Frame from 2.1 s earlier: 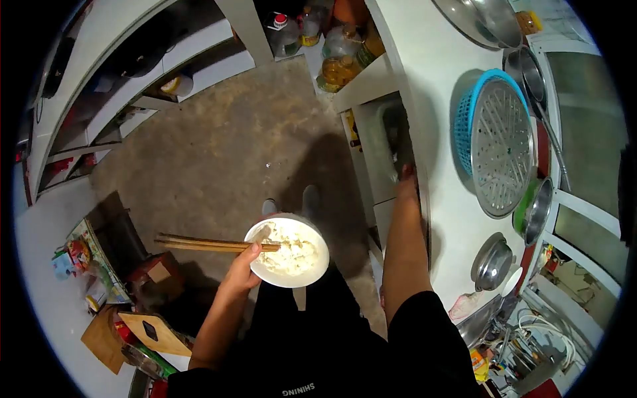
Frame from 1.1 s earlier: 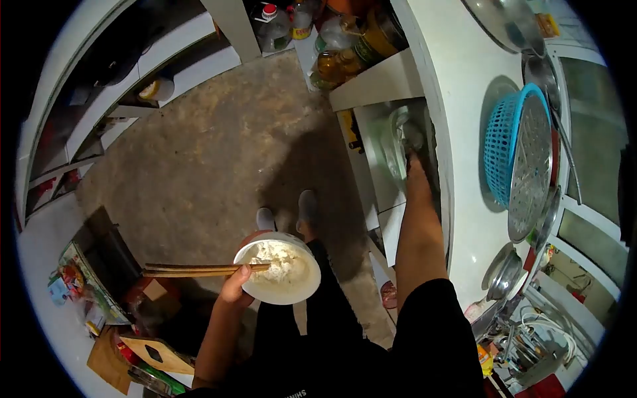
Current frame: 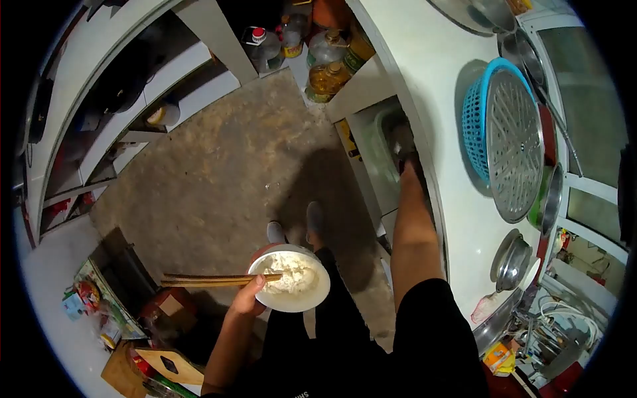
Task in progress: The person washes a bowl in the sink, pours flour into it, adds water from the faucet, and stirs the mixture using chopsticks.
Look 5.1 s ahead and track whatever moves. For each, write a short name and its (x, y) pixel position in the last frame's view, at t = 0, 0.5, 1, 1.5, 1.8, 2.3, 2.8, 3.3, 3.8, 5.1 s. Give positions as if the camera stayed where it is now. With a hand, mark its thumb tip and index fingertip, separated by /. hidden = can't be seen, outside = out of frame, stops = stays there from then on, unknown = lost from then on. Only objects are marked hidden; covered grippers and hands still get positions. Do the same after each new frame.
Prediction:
white ceramic bowl: (289, 278) (292, 278) (294, 278) (293, 272) (295, 283) (290, 307) (232, 329) (219, 378) (209, 376) (243, 282)
pair of wooden chopsticks: (221, 280) (226, 282) (226, 282) (224, 275) (222, 282) (212, 301) (162, 314) (116, 334) (104, 327) (186, 303)
small steel scoop bowl: (402, 142) (400, 139) (396, 140) (397, 145) (395, 139) (396, 145) (355, 234) outside hidden (391, 140)
left hand: (256, 275)/(275, 257) (265, 278)/(278, 258) (259, 274)/(278, 261) (264, 271)/(279, 251) (265, 280)/(281, 257) (257, 306)/(274, 278) (190, 327)/(215, 300) (157, 382)/(188, 340) (162, 388)/(175, 337) (217, 292)/(226, 268)
right hand: (405, 149)/(408, 155) (402, 137)/(404, 145) (403, 139)/(403, 148) (408, 146)/(405, 154) (413, 153)/(403, 156) (400, 167)/(390, 163) (380, 284)/(378, 238) unknown

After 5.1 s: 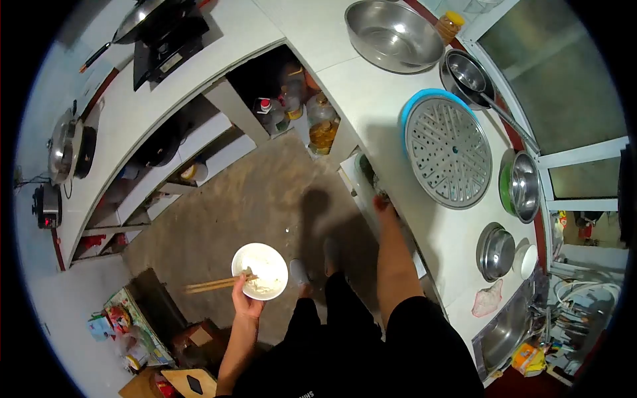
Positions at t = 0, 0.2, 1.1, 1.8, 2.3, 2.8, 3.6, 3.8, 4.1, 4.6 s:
white ceramic bowl: (260, 271) (267, 265) (282, 275) (345, 318) (493, 347) (564, 335) (583, 311) stops
pair of wooden chopsticks: (219, 284) (226, 277) (238, 291) (293, 319) (488, 339) (570, 321) (591, 293) stops
gooseneck faucet handle: hidden hidden hidden hidden (571, 302) (571, 302) (575, 307) (576, 309) (577, 313) (577, 314)
left hand: (242, 274)/(249, 263) (249, 268)/(256, 256) (263, 279)/(272, 264) (333, 321)/(341, 304) (497, 349)/(494, 334) (569, 334)/(565, 326) (589, 308)/(584, 303) stops
right hand: (390, 192)/(381, 193) (399, 191)/(392, 190) (385, 196)/(380, 199) (379, 293)/(374, 291) (511, 346)/(506, 345) (570, 345)/(565, 345) (583, 319)/(583, 321) stops

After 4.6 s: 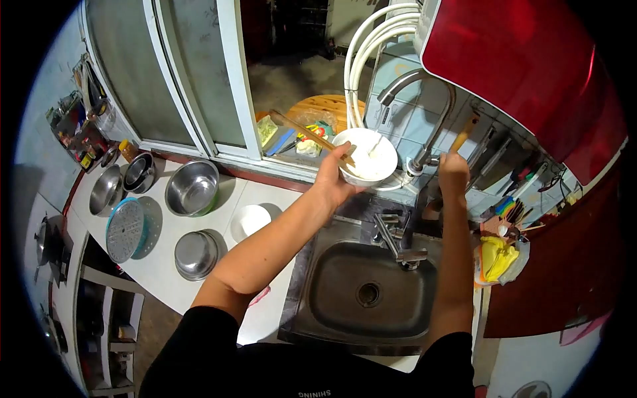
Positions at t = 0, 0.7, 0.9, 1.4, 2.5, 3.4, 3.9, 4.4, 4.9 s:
white ceramic bowl: (364, 157) (327, 252) (301, 315) (201, 352) (143, 379) (160, 395) (157, 355) (239, 285) (360, 181)
pair of wooden chopsticks: (312, 136) (276, 214) (248, 280) (156, 331) (98, 367) (104, 374) (143, 349) (305, 271) (427, 171)
gooseneck faucet handle: (436, 160) (426, 169) (426, 169) (426, 169) (426, 169) (426, 169) (426, 169) (426, 169) (437, 157)
left hand: (350, 142)/(360, 148) (313, 235)/(330, 236) (287, 298)/(304, 295) (167, 334)/(198, 332) (118, 371)/(137, 360) (129, 382)/(156, 372) (129, 349)/(152, 337) (188, 273)/(238, 261) (315, 155)/(361, 161)
right hand: (443, 153)/(448, 158) (314, 205)/(304, 186) (229, 267)/(225, 253) (137, 308)/(143, 316) (83, 356)/(107, 371) (89, 363)/(115, 380) (122, 324)/(145, 351) (309, 279)/(309, 239) (440, 148)/(444, 147)

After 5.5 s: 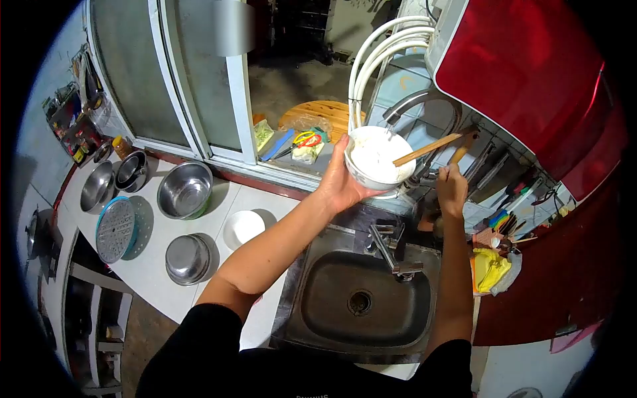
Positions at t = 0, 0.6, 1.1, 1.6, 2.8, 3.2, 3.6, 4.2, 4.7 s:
white ceramic bowl: hidden hidden (319, 224) (199, 349) (123, 364) (150, 391) (135, 381) (143, 375) (157, 365)
pair of wooden chopsticks: hidden hidden (390, 213) (141, 356) (95, 382) (94, 379) (95, 379) (105, 383) (141, 362)
right hand: (443, 167)/(448, 172) (439, 166)/(441, 172) (421, 178)/(395, 183) (96, 321)/(158, 374) unknown

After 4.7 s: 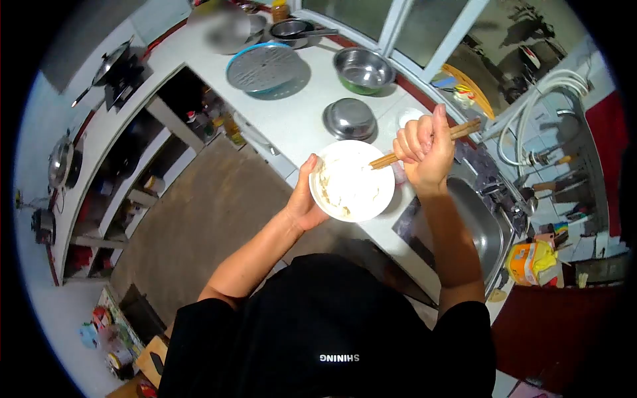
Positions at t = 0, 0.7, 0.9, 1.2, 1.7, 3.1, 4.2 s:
white ceramic bowl: (351, 181) (520, 144) (539, 140) (541, 132) (544, 132) (480, 197) (265, 238)
pair of wooden chopsticks: (425, 145) (551, 171) (566, 164) (565, 151) (566, 150) (510, 133) (229, 213)
left hand: (313, 152)/(353, 159) (510, 113)/(521, 134) (531, 110)/(540, 131) (533, 105)/(543, 123) (535, 106)/(544, 125) (475, 156)/(483, 178) (214, 216)/(261, 210)
right hand: (447, 107)/(432, 147) (553, 166)/(552, 162) (561, 160)/(560, 160) (558, 155)/(557, 157) (555, 163)/(556, 169) (512, 101)/(517, 137) (209, 167)/(246, 224)

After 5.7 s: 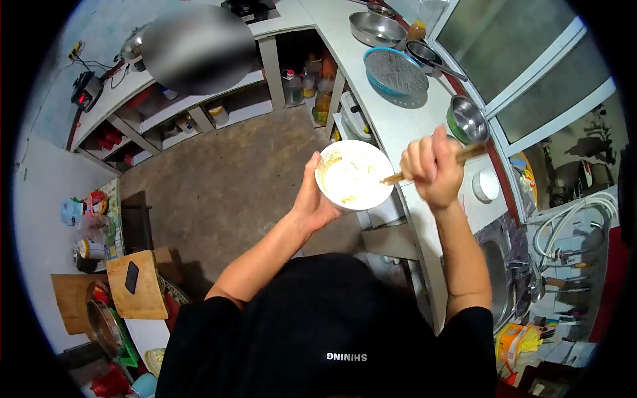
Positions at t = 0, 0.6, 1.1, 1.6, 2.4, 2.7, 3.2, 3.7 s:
white ceramic bowl: (354, 175) (317, 186) (309, 219) (288, 189) (303, 206) (291, 192) (280, 199) (271, 192)
pair of wooden chopsticks: (434, 164) (375, 167) (312, 150) (287, 189) (332, 157) (293, 218) (309, 208) (304, 216)
left hand: (317, 151)/(358, 157) (277, 161)/(321, 163) (276, 183)/(312, 191) (261, 167)/(299, 173) (265, 174)/(304, 177) (258, 173)/(295, 174) (243, 178)/(283, 175) (231, 175)/(272, 168)
right hand: (442, 127)/(434, 174) (386, 126)/(380, 179) (320, 105)/(325, 153) (266, 161)/(294, 202) (352, 115)/(343, 163) (291, 187)/(307, 230) (316, 165)/(319, 218) (309, 184)/(313, 228)

